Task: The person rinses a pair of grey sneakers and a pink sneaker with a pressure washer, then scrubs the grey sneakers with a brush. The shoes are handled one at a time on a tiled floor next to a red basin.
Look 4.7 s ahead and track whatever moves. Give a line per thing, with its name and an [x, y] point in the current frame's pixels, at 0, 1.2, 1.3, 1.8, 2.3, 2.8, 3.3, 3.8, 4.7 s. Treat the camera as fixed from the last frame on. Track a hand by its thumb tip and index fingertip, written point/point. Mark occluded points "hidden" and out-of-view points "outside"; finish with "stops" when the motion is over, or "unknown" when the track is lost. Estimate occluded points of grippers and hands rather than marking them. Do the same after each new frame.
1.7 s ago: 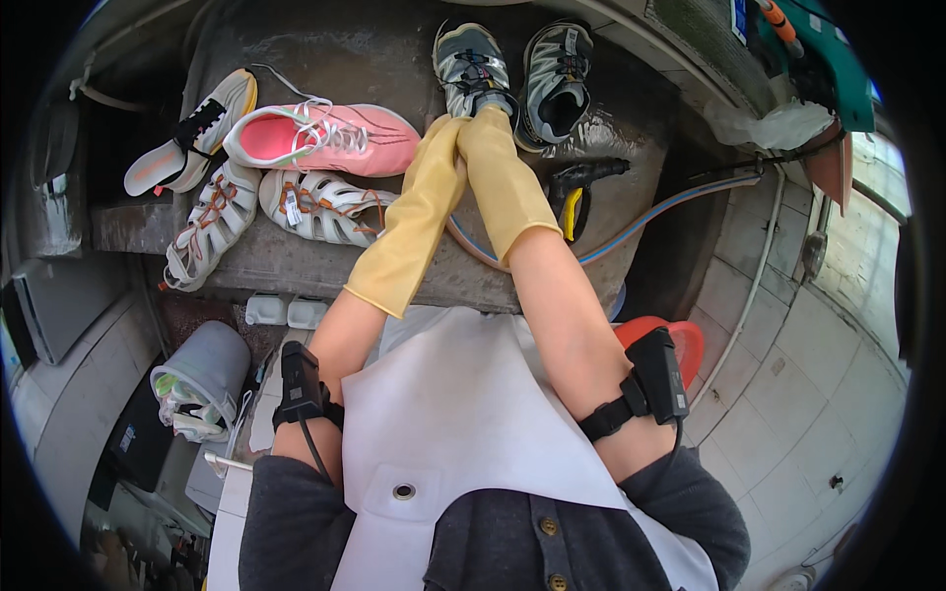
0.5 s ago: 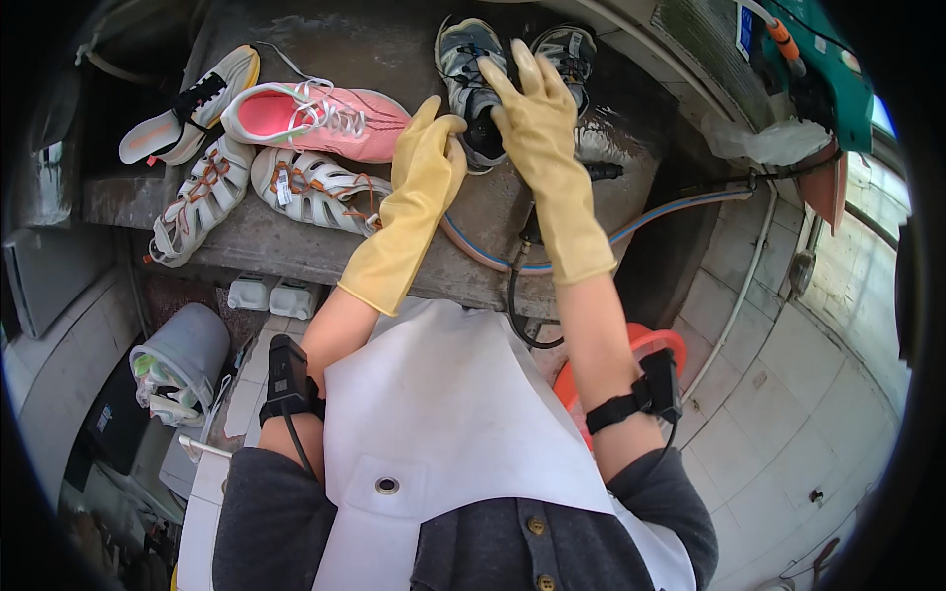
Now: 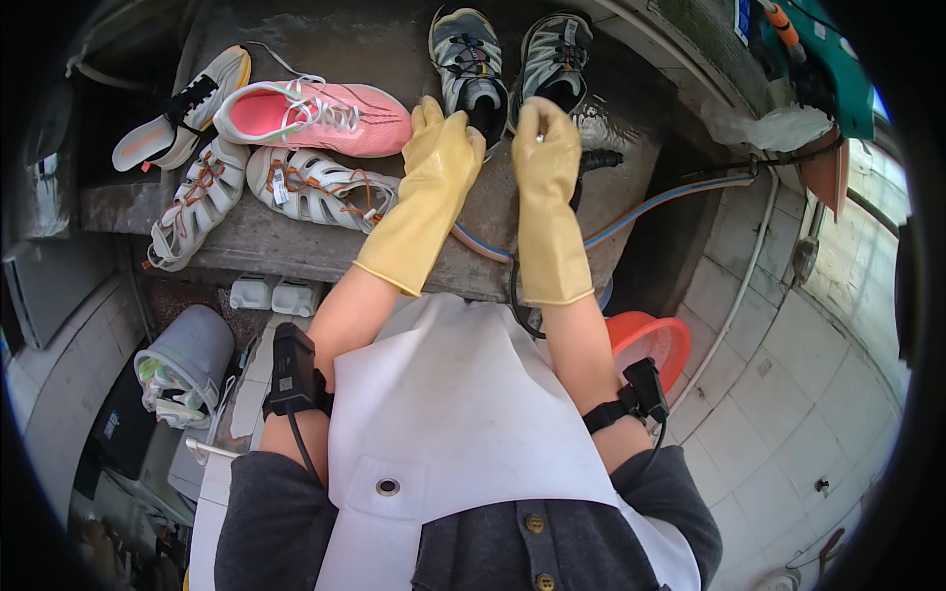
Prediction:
left hand: [468, 132]/[460, 109] [454, 125]/[458, 94] [453, 125]/[458, 93] [446, 118]/[458, 86] [448, 123]/[453, 86] [444, 128]/[460, 98] [461, 133]/[467, 127] [485, 121]/[478, 88] [489, 89]/[474, 85]
right hand: [526, 107]/[523, 105] [457, 117]/[458, 102] [454, 118]/[457, 103] [448, 101]/[462, 101] [457, 106]/[464, 100] [463, 92]/[469, 92] [489, 128]/[486, 115] [481, 160]/[527, 136] [474, 147]/[493, 133]

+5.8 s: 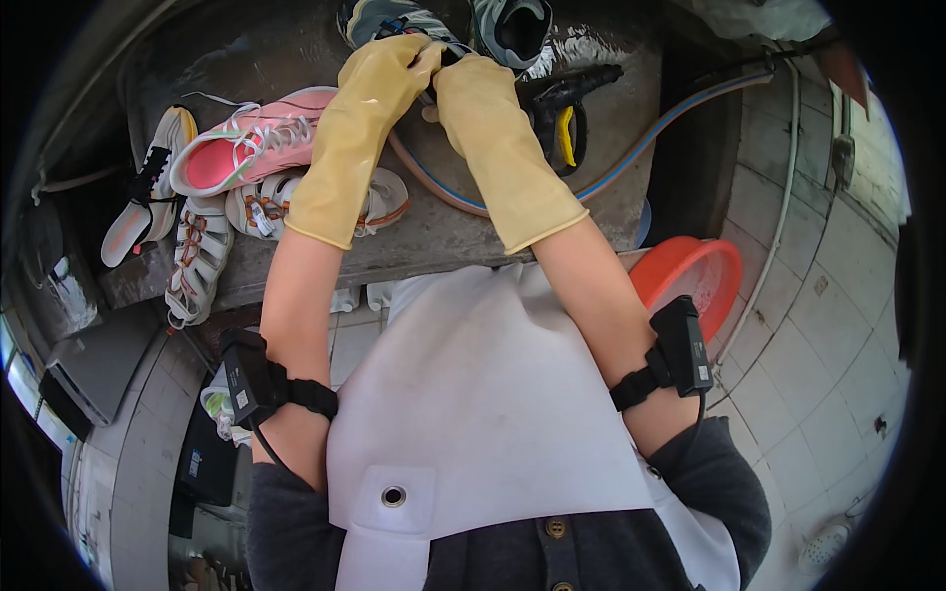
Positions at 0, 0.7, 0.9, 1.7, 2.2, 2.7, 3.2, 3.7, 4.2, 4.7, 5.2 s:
grey sneaker: [411, 35] [408, 37] [409, 34] [418, 37] [416, 36] [419, 38] [423, 35] [418, 34] [421, 34] [412, 43] [429, 55]
left hand: [431, 47]/[427, 46] [435, 51]/[431, 48] [427, 46]/[432, 41] [434, 49]/[436, 43] [438, 50]/[439, 41] [437, 51]/[436, 41] [441, 47]/[438, 39] [441, 48]/[437, 40] [451, 58]/[449, 46] [440, 58]/[441, 49] [436, 50]/[436, 44]
right hand: [437, 111]/[449, 91] [457, 107]/[450, 99] [460, 107]/[450, 99] [447, 101]/[442, 92] [459, 102]/[440, 77] [429, 114]/[481, 85] [419, 102]/[457, 73] [446, 104]/[441, 83] [437, 84]/[440, 72] [434, 92]/[432, 80] [483, 135]/[471, 109]

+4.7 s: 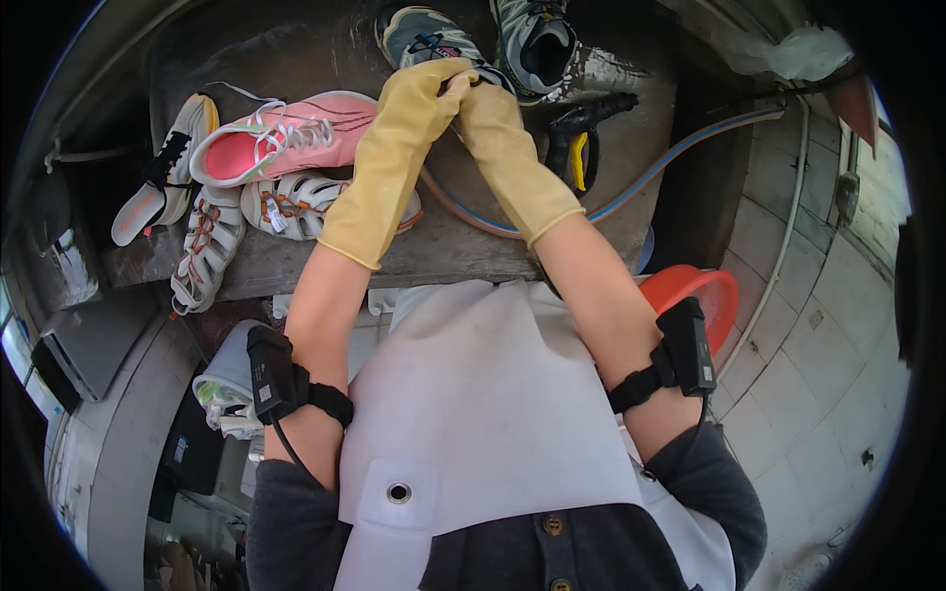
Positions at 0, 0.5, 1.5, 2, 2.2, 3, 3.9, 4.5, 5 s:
grey sneaker: [440, 56] [456, 73] [452, 64] [440, 59] [429, 69] [453, 78] [456, 82] [459, 105] [454, 86]
left hand: [466, 74]/[468, 65] [463, 66]/[463, 60] [472, 75]/[469, 59] [469, 89]/[471, 72] [460, 100]/[463, 83] [422, 52]/[416, 23] [417, 50]/[411, 25] [396, 217]/[398, 191] [450, 243]/[455, 225]
right hand: [456, 106]/[455, 94] [500, 154]/[492, 127] [500, 150]/[502, 145] [453, 103]/[445, 96] [445, 124]/[440, 116] [447, 130]/[440, 121] [435, 112]/[428, 108] [517, 120]/[495, 107] [481, 154]/[488, 121]

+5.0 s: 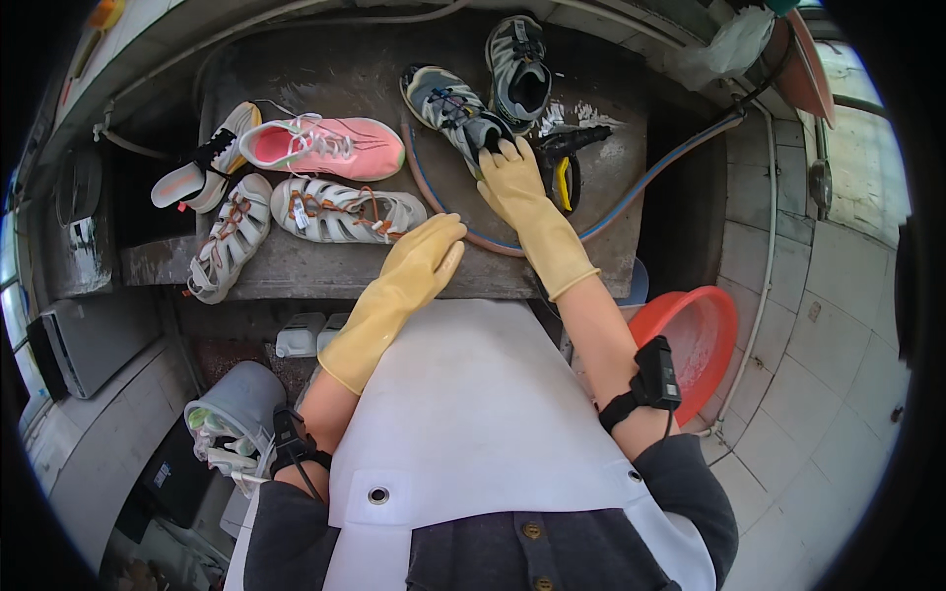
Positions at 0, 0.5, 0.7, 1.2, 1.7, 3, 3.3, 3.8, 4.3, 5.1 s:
grey sneaker: [458, 118] [462, 122] [462, 122] [454, 93] [479, 58] stops
pink sneaker: [322, 148] [322, 148] [322, 148] [322, 148] [322, 148] [322, 148] [322, 148] [335, 149] [341, 159] [496, 146]
black and yellow pressure washer gun: [562, 157] [562, 157] [562, 157] [592, 163] [616, 183] [524, 171] [524, 171] [532, 158] [568, 191] [755, 356]
left hand: [453, 246]/[457, 229] [390, 247]/[395, 233] [438, 238]/[438, 214] [477, 161]/[473, 151] [366, 163]/[358, 147] [400, 273]/[376, 258] [293, 163]/[274, 151] [322, 150]/[310, 150] [344, 159]/[342, 158] [497, 174]/[492, 150]
right hand: [481, 183]/[486, 154] [520, 254]/[539, 220] [534, 242]/[574, 214] [570, 207]/[605, 167] [613, 234]/[628, 210] [705, 145]/[699, 140] [498, 233]/[534, 199] [518, 214]/[556, 182] [557, 250]/[579, 240] [699, 392]/[711, 372]

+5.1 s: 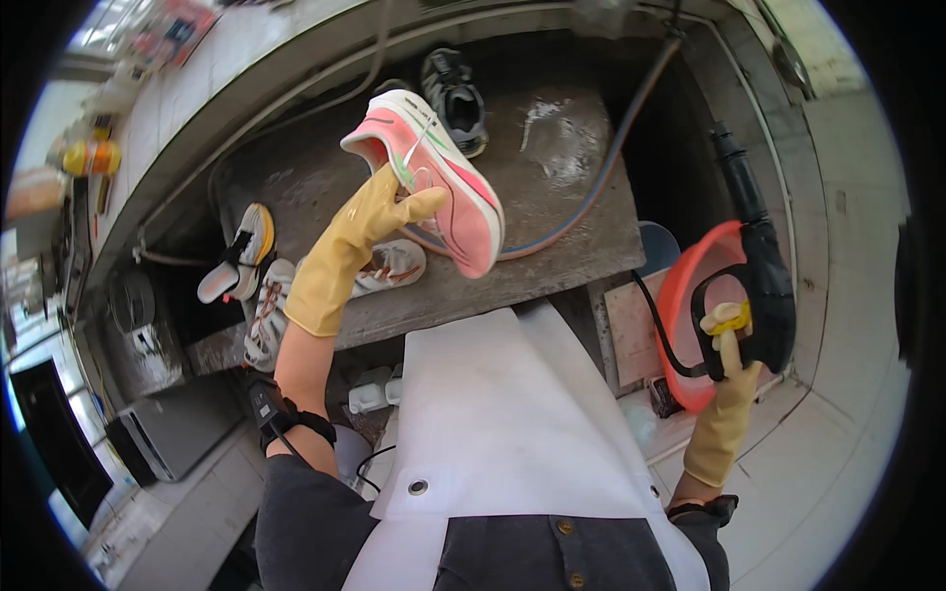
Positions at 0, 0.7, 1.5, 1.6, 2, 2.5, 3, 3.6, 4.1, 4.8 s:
pink sneaker: [432, 177] [570, 116] [515, 64] [517, 62] [497, 60] [494, 58] [508, 57] [536, 70] stops
black and yellow pressure washer gun: [760, 273] [706, 293] [695, 257] [688, 258] [726, 225] [716, 207] [730, 199] [714, 243] [705, 245] [709, 238]
left hand: [439, 200]/[436, 180] [557, 99]/[553, 101] [513, 58]/[504, 69] [514, 56]/[501, 67] [480, 56]/[481, 73] [493, 79]/[483, 67] [501, 75]/[493, 60] [478, 53]/[505, 64] [515, 67]/[491, 58] [542, 53]/[539, 71]
right hand: [721, 335]/[726, 309] [682, 347]/[684, 341] [683, 322]/[689, 323] [679, 326]/[687, 324] [711, 296]/[717, 290] [712, 273]/[712, 267] [711, 266]/[714, 252] [698, 311]/[700, 302] [691, 313]/[693, 310] [697, 313]/[701, 308]

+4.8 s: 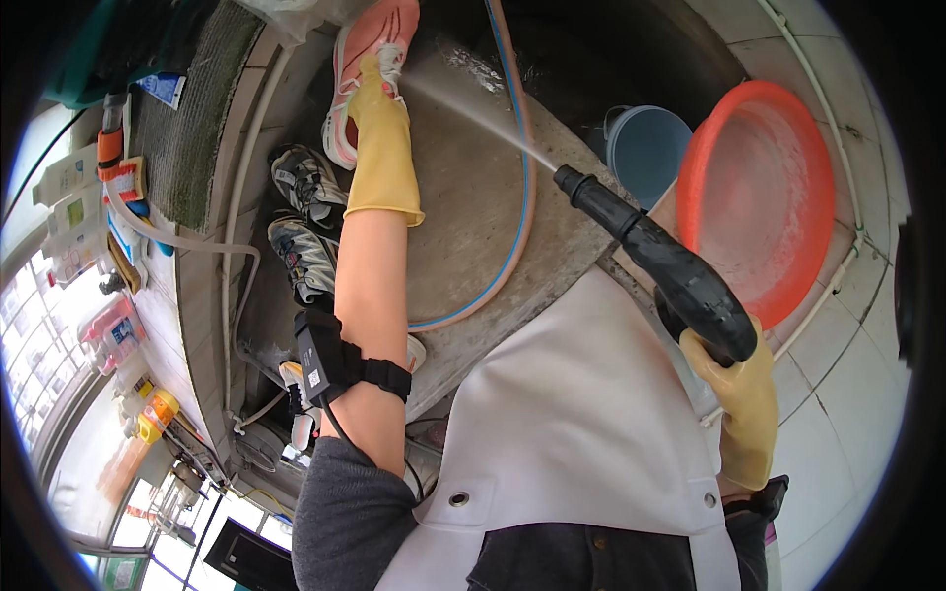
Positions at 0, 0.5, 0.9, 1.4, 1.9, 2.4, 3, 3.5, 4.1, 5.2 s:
pink sneaker: [368, 71] [376, 76] [378, 76] [388, 94] [430, 101] [411, 99] [372, 75] [376, 68] [369, 73] [362, 68]
black and yellow pressure washer gun: [671, 269] [668, 260] [671, 252] [666, 252] [668, 261] [657, 273] [621, 259] [593, 238] [582, 199] [560, 138]
left hand: [363, 55]/[379, 73] [368, 65]/[383, 84] [364, 63]/[376, 75] [441, 118]/[425, 108] [381, 105]/[359, 104] [411, 66]/[367, 71] [368, 41]/[339, 42] [372, 45]/[342, 45] [358, 64]/[332, 51] [339, 42]/[324, 29]
right hand: [690, 342]/[701, 322] [687, 335]/[699, 315] [681, 322]/[692, 300] [675, 320]/[687, 309] [677, 316]/[689, 310] [674, 330]/[687, 320] [656, 313]/[670, 298] [639, 290]/[653, 273] [631, 259]/[646, 250] [611, 235]/[611, 216]

